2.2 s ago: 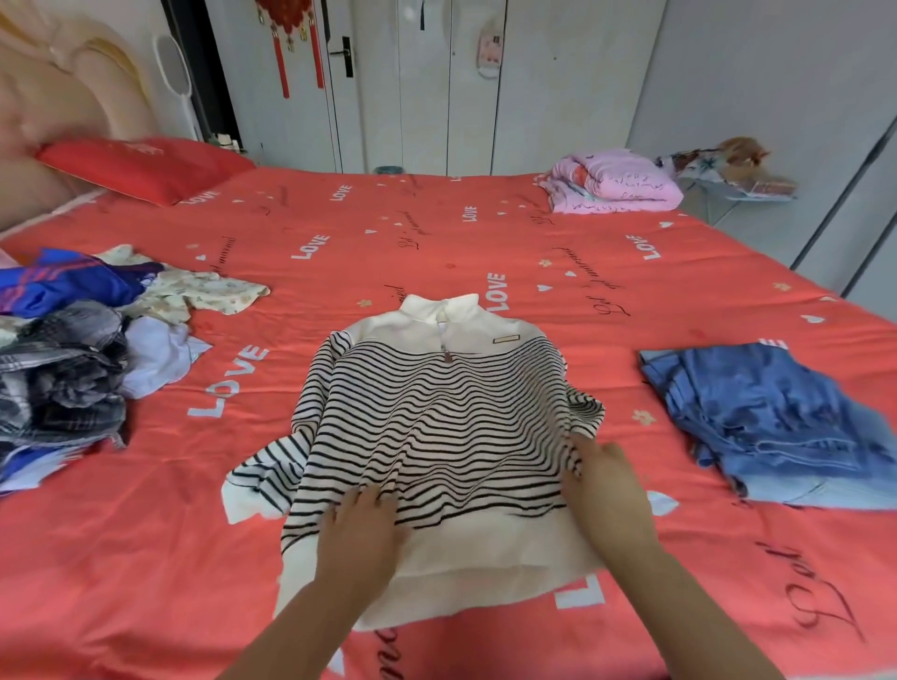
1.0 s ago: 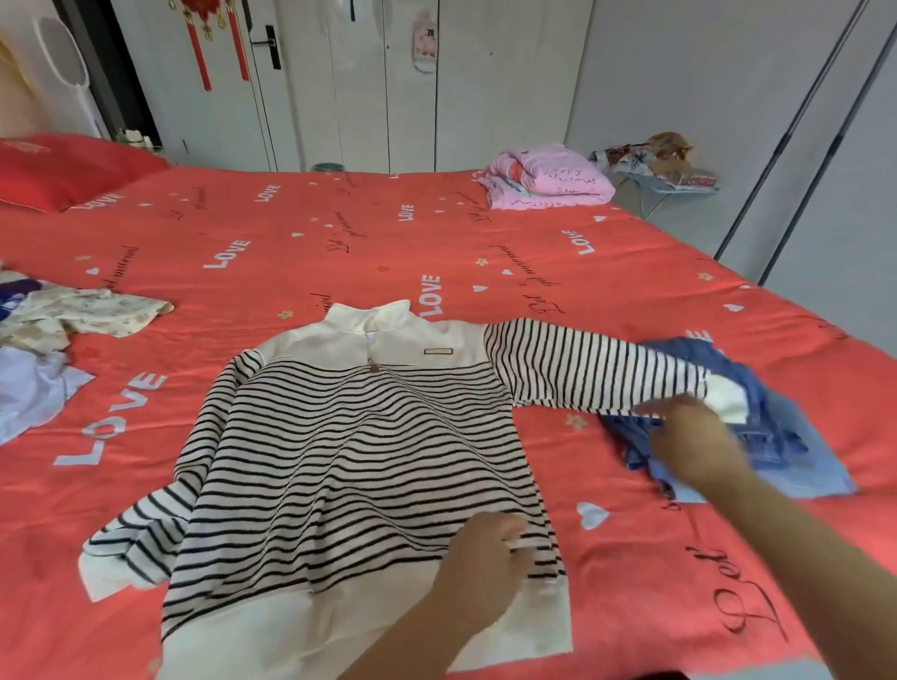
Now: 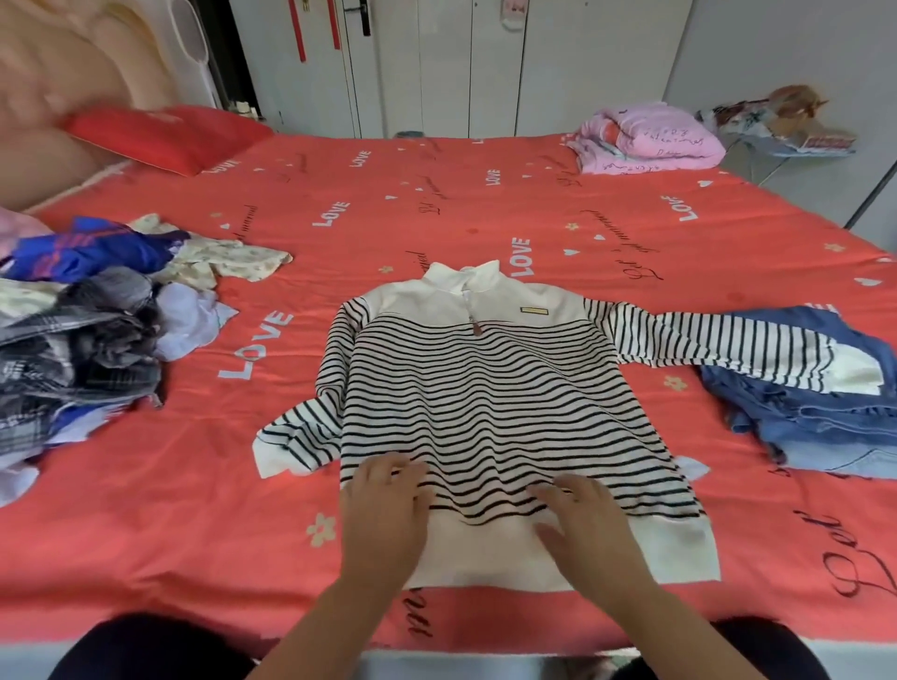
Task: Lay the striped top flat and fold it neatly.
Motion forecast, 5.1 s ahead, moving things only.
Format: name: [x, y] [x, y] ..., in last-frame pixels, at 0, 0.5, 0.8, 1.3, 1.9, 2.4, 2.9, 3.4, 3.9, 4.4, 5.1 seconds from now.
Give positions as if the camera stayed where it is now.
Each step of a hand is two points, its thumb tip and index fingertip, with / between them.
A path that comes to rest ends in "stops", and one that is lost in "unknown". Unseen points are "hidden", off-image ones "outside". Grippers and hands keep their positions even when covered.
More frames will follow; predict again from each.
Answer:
black-and-white striped top: [491, 414] [487, 409] [486, 414] [475, 416] [465, 407] [458, 407] [436, 393] [486, 405] [493, 410] [478, 415] [458, 412]
left hand: [431, 490]/[430, 478] [347, 473]/[324, 459] [328, 486]/[292, 477] [213, 375]/[207, 387] [185, 470]/[165, 448] [155, 460]/[155, 459] [114, 240]/[113, 215] [484, 361]/[482, 333] [381, 382]/[370, 346] [340, 377]/[331, 350] [533, 377]/[517, 347]
right hand: [540, 558]/[533, 518] [531, 600]/[491, 538] [461, 537]/[455, 500] [422, 497]/[406, 475] [376, 547]/[366, 510] [333, 425]/[334, 386] [320, 421]/[344, 406] [598, 374]/[567, 390] [578, 418]/[568, 399] [573, 422]/[564, 399] [555, 386]/[554, 361]

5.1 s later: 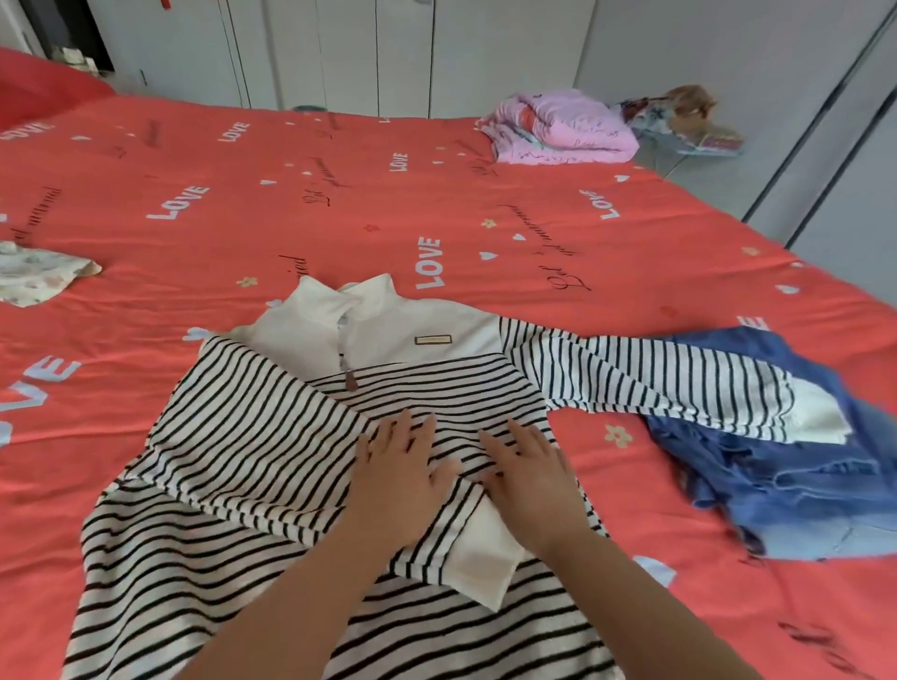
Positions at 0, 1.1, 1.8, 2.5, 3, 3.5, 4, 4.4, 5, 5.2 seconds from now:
black-and-white striped top: [343, 512] [406, 457] [371, 474] [386, 460] [375, 437] [368, 434] [356, 557] [348, 539] [364, 424] [358, 430]
left hand: [452, 448]/[430, 400] [538, 447]/[507, 402] [325, 446]/[330, 439] [244, 336]/[255, 303] [221, 298]/[212, 303] [195, 265]/[199, 269] [72, 397]/[85, 405] [84, 333]/[93, 343] [318, 343]/[317, 327] [342, 379]/[343, 361]
right hand: [482, 458]/[480, 418] [762, 367]/[741, 335] [395, 480]/[379, 454] [489, 344]/[464, 320] [464, 297]/[471, 287] [486, 275]/[485, 273] [576, 377]/[572, 368] [572, 340]/[565, 332] [373, 343]/[374, 350] [337, 364]/[368, 368]

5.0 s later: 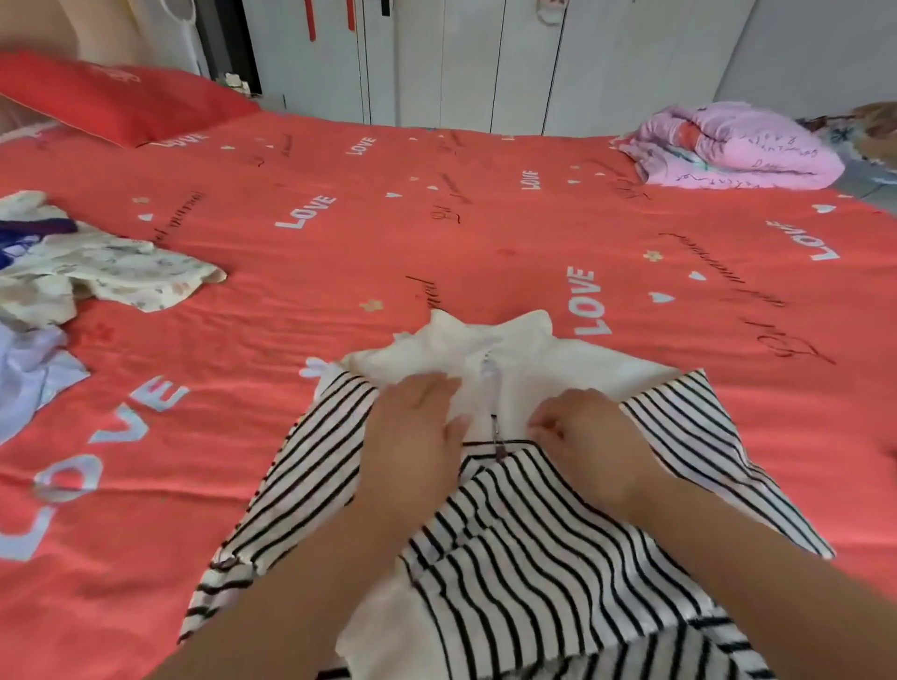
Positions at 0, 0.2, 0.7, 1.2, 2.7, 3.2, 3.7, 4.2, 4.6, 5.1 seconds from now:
black-and-white striped top: [512, 547] [502, 553] [502, 543] [499, 521] outside outside outside outside outside outside
left hand: [460, 416]/[453, 388] [484, 470]/[482, 439] [496, 473]/[454, 450] [478, 445]/[459, 428] outside outside outside outside outside outside
right hand: [528, 422]/[526, 429] [476, 443]/[518, 455] [494, 416]/[498, 415] [565, 336]/[561, 317] outside unknown

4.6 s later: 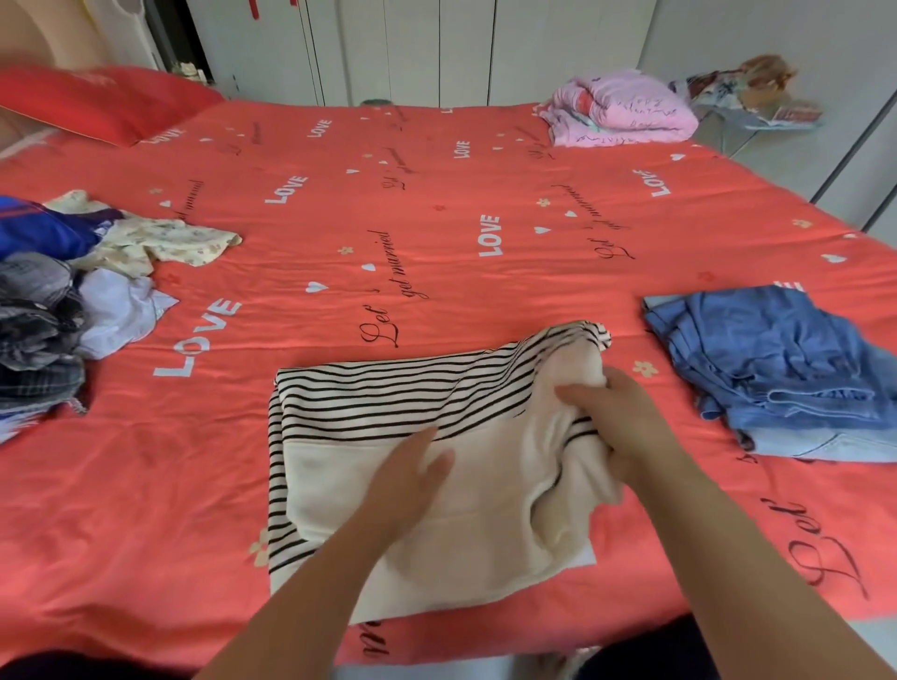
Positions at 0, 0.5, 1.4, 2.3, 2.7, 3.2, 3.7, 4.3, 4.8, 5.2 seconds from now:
black-and-white striped top: [442, 470] [326, 470] [299, 488] [354, 449] [351, 458] [332, 477] [348, 464] [494, 482] [609, 409] [807, 362]
left hand: [450, 446]/[433, 416] [294, 442]/[265, 426] [273, 518]/[233, 470] [271, 356]/[268, 328] [264, 375]/[265, 356] [309, 433]/[282, 402] [327, 438]/[284, 389] [462, 473]/[406, 414] [538, 387]/[499, 312] [734, 339]/[683, 269]
right hand: [549, 390]/[553, 376] [264, 537]/[256, 508] [355, 623]/[333, 589] [423, 341]/[425, 327] [421, 354]/[421, 347] [399, 438]/[408, 394] [423, 426]/[420, 383] [528, 468]/[545, 414] [636, 384]/[626, 325] [843, 345]/[836, 285]

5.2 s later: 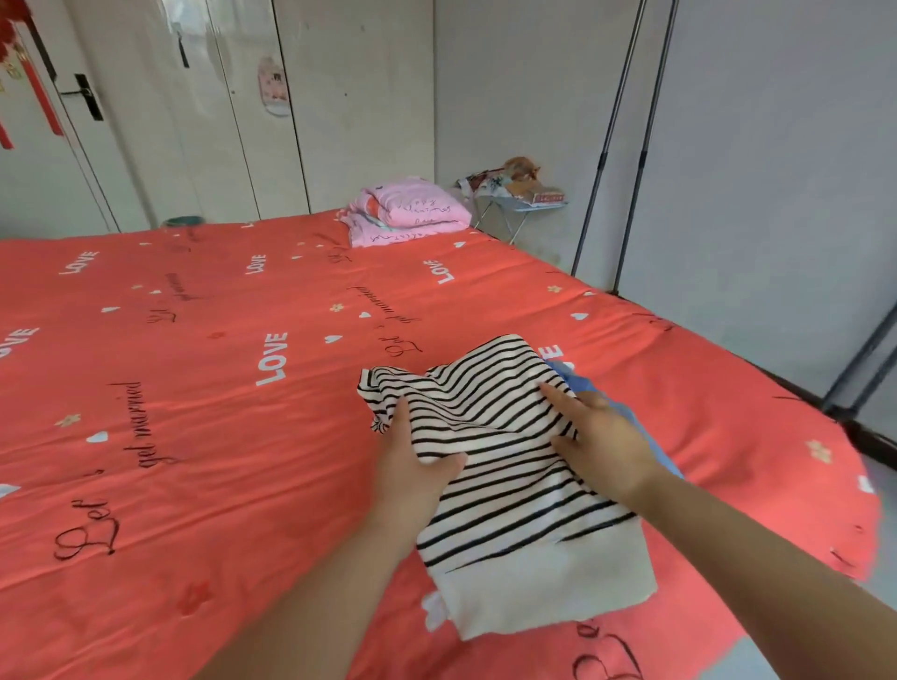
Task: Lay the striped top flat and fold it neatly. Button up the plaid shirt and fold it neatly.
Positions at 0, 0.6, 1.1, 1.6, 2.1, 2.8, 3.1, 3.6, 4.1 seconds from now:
black-and-white striped top: [507, 477] [545, 418] [541, 427] [482, 399] stops
left hand: [462, 454]/[405, 388] [529, 390]/[497, 359] [533, 440]/[506, 405] [384, 497]/[384, 459] outside outside outside outside outside
right hand: [558, 430]/[538, 374] [564, 399]/[563, 376] [554, 424]/[559, 397] [416, 487]/[420, 459] outside outside outside outside outside

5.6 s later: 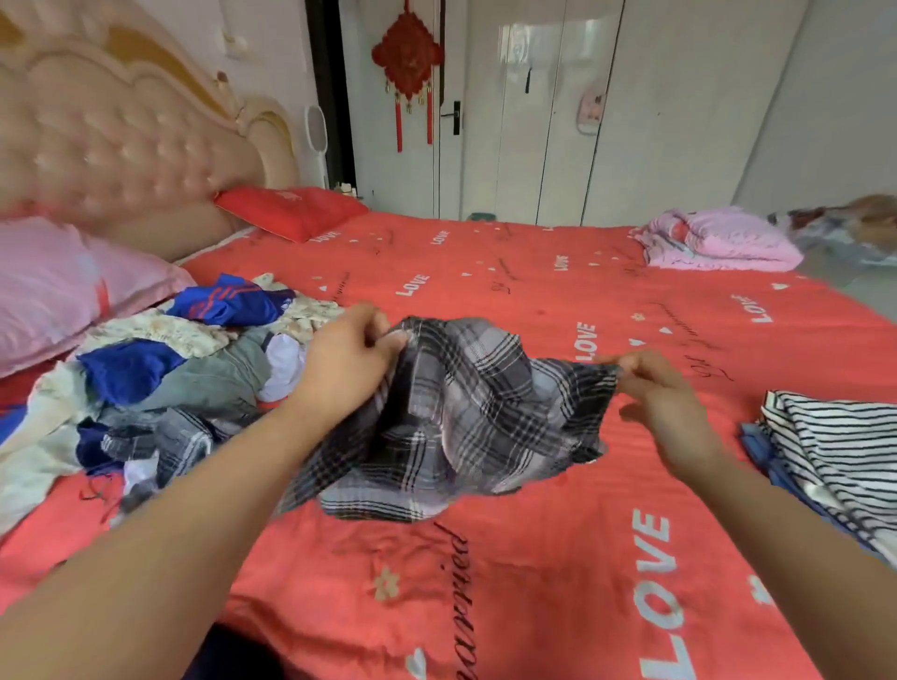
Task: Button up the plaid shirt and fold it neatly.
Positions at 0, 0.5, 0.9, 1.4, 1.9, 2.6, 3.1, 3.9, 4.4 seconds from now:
gray plaid shirt: [442, 421] [609, 234] [773, 60] [568, 323] [532, 460] [523, 464] [518, 466] [515, 461] [548, 468]
left hand: [402, 329]/[385, 338] outside outside [499, 192]/[487, 188] [507, 470]/[495, 437] [533, 482]/[542, 495] [494, 512]/[482, 470] [449, 458]/[452, 433] [550, 519]/[570, 503]
right hand: [612, 380]/[619, 380] outside unknown

